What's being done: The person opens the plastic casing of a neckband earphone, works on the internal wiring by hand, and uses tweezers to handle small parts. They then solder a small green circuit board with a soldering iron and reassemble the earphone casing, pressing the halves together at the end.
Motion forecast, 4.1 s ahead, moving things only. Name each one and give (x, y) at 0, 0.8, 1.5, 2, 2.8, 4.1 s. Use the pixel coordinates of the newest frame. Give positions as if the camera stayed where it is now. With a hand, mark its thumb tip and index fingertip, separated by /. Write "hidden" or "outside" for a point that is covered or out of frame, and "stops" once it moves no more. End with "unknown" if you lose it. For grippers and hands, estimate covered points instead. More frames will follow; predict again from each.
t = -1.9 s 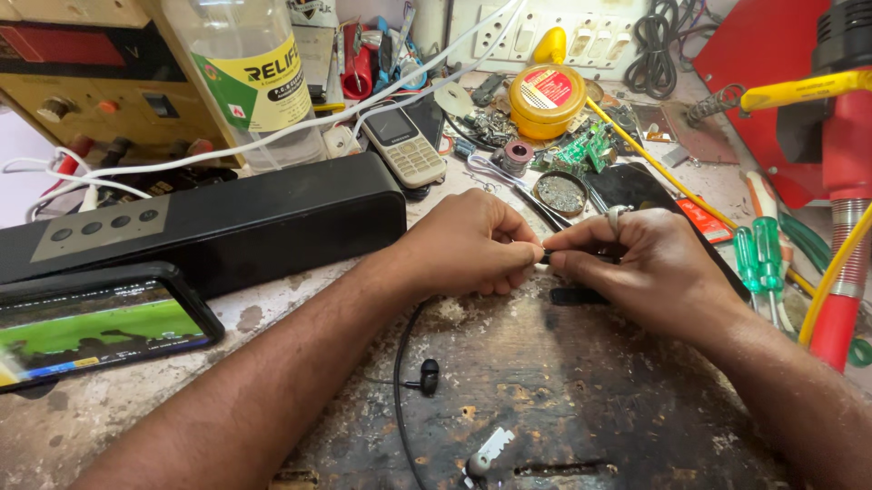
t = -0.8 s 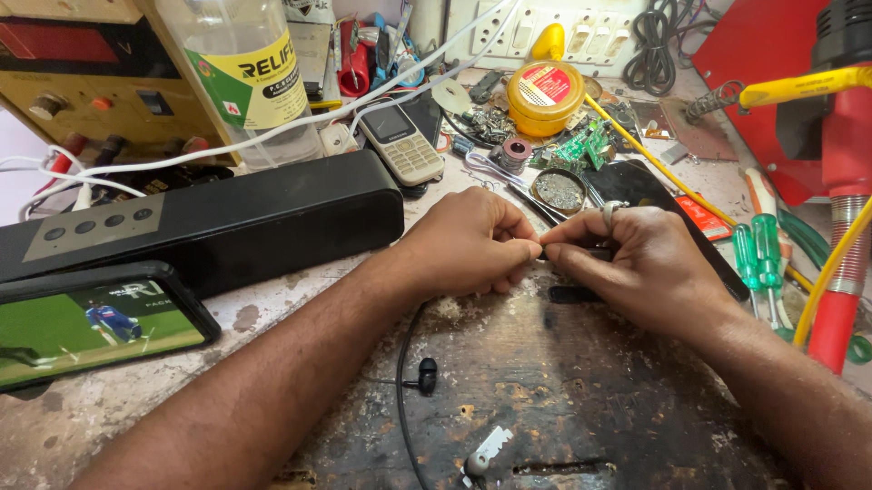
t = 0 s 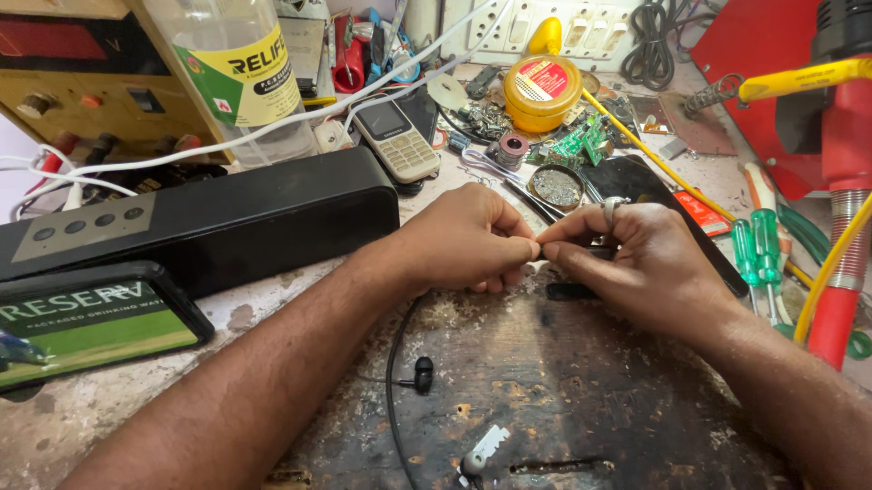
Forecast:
black neckband earphone: (544, 250) (510, 243) (504, 234) (500, 233) (499, 225) (490, 224)
black plastic casing cover: (574, 290) (574, 290) (574, 290) (574, 290) (626, 182) (544, 229)
left hand: (534, 251)/(530, 267) (499, 241)/(501, 252) (493, 231)/(493, 243) (482, 230)/(483, 242) (482, 224)/(481, 236) (482, 221)/(497, 230)
right hand: (559, 252)/(553, 246) (525, 248)/(518, 239) (517, 236)/(513, 224) (538, 289)/(537, 256) (570, 191)/(563, 160) (511, 236)/(504, 209)

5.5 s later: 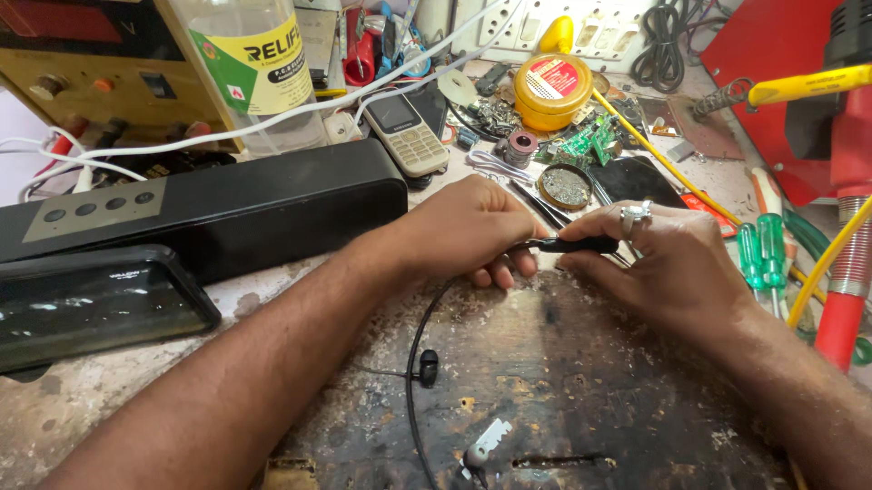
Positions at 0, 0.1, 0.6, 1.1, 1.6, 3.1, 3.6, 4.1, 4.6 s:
black plastic casing cover: (580, 245) (581, 245) (579, 245) (573, 246) (569, 251) (559, 301) stops
left hand: (535, 232)/(550, 246) (537, 233)/(545, 250) (536, 235)/(544, 248) (525, 232)/(533, 242) (526, 237)/(529, 250) (527, 240)/(533, 249) (532, 242)/(529, 245) stops
right hand: (564, 265)/(569, 233) (565, 264)/(566, 232) (565, 267)/(564, 234) (561, 265)/(556, 234) (559, 268)/(556, 241) (553, 254)/(549, 232) (560, 247)/(558, 231) (557, 252)/(559, 237) (552, 257)/(555, 237)

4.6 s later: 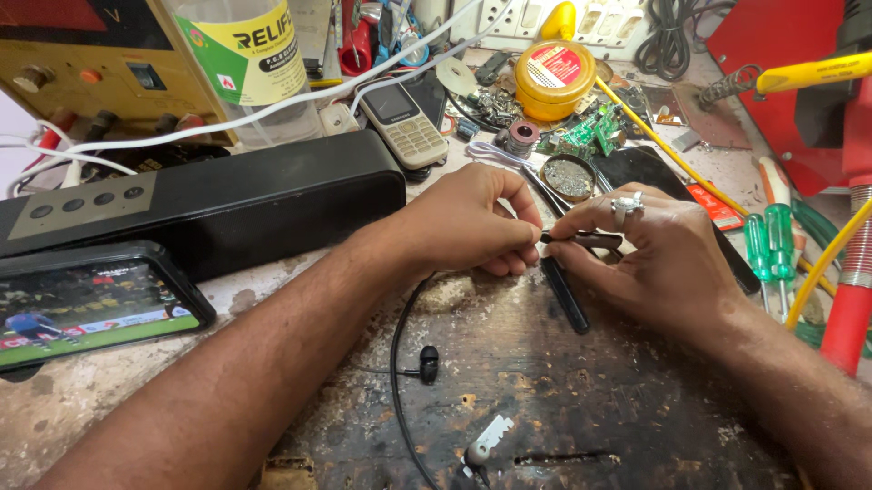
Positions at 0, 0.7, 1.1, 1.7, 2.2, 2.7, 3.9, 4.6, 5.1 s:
black neckband earphone: (549, 237) (549, 235) (564, 227) (555, 230) (560, 232) (559, 233) (561, 235) stops
left hand: (534, 233)/(532, 232) (531, 211)/(542, 232) (511, 248)/(518, 232) (519, 240)/(519, 228) (554, 229)/(540, 251) (553, 227)/(546, 245) (550, 232)/(546, 252) (547, 237)/(554, 247) (550, 237)/(554, 245)
right hand: (559, 248)/(561, 229) (563, 246)/(566, 227) (578, 236)/(568, 212) (571, 240)/(569, 227) (564, 245)/(558, 223) (567, 250)/(566, 223) (570, 254)/(569, 231) stops

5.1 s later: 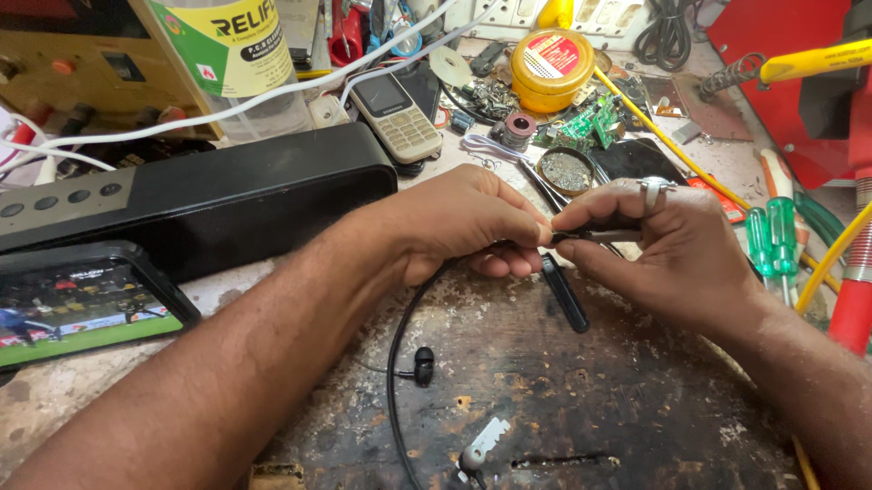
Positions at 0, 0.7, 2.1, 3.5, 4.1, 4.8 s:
black neckband earphone: (559, 235) (556, 229) (555, 188) stops
left hand: (543, 234)/(548, 243) (545, 228)/(551, 234) (540, 193)/(551, 193) (542, 198)/(552, 197) (536, 195)/(544, 204) (546, 192)/(555, 194)
right hand: (568, 255)/(561, 228) (573, 244)/(566, 224) (571, 196)/(604, 183) (564, 198)/(602, 188) (561, 197)/(593, 189) (568, 191)/(593, 181)

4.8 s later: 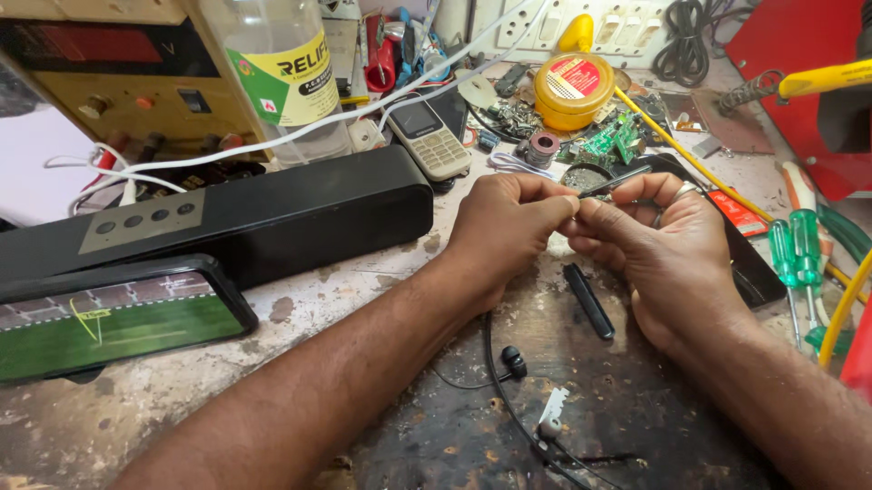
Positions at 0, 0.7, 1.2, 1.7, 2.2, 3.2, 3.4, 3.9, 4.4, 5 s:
black neckband earphone: (582, 197) (577, 213) (579, 229) (577, 235) (580, 235) (578, 242) (577, 255) (581, 264) stops
long black tweezers: hidden hidden (559, 199) (559, 199) (559, 199) (559, 199) (559, 199) (585, 208) (701, 160) (739, 203)
left hand: (573, 204)/(581, 206) (556, 215)/(556, 225) (562, 230)/(565, 241) (563, 234)/(553, 249) (565, 236)/(563, 244) (561, 239)/(547, 254) (554, 252)/(547, 267) (559, 255)/(556, 268) stops
right hand: (595, 203)/(619, 193) (588, 223)/(604, 183) (586, 244)/(578, 219) (585, 251)/(573, 225) (590, 250)/(578, 224) (594, 251)/(591, 226) (613, 228)/(612, 216) (605, 229)/(603, 194) (671, 176)/(668, 159) (643, 200)/(657, 186)

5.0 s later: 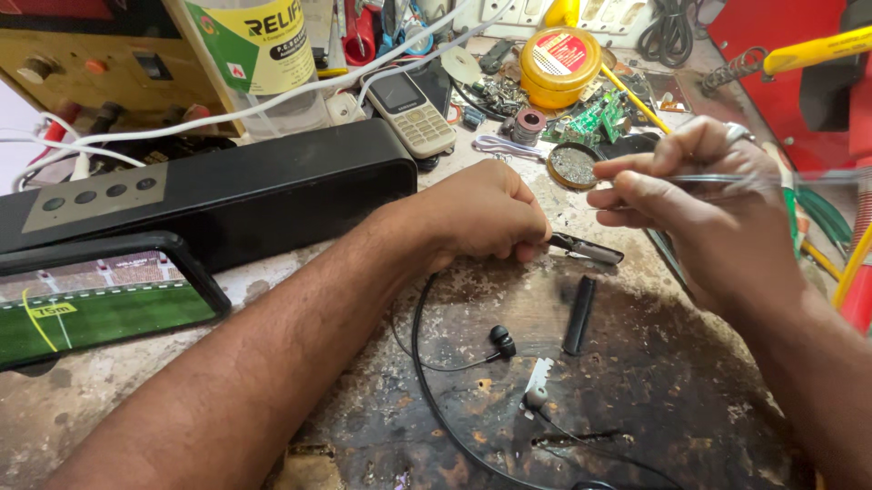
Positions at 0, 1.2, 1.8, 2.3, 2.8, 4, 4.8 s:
long black tweezers: (722, 178) (649, 297) (641, 309) (643, 307) (658, 298) (664, 277) (659, 292)
left hand: (540, 234)/(538, 250) (541, 234)/(538, 247) (540, 235)/(539, 250) (541, 233)/(545, 245) (543, 235)/(550, 240) stops
right hand: (627, 178)/(641, 164) (571, 262)/(599, 258) (566, 267)/(597, 262) (568, 266)/(598, 263) (577, 262)/(601, 264) stops

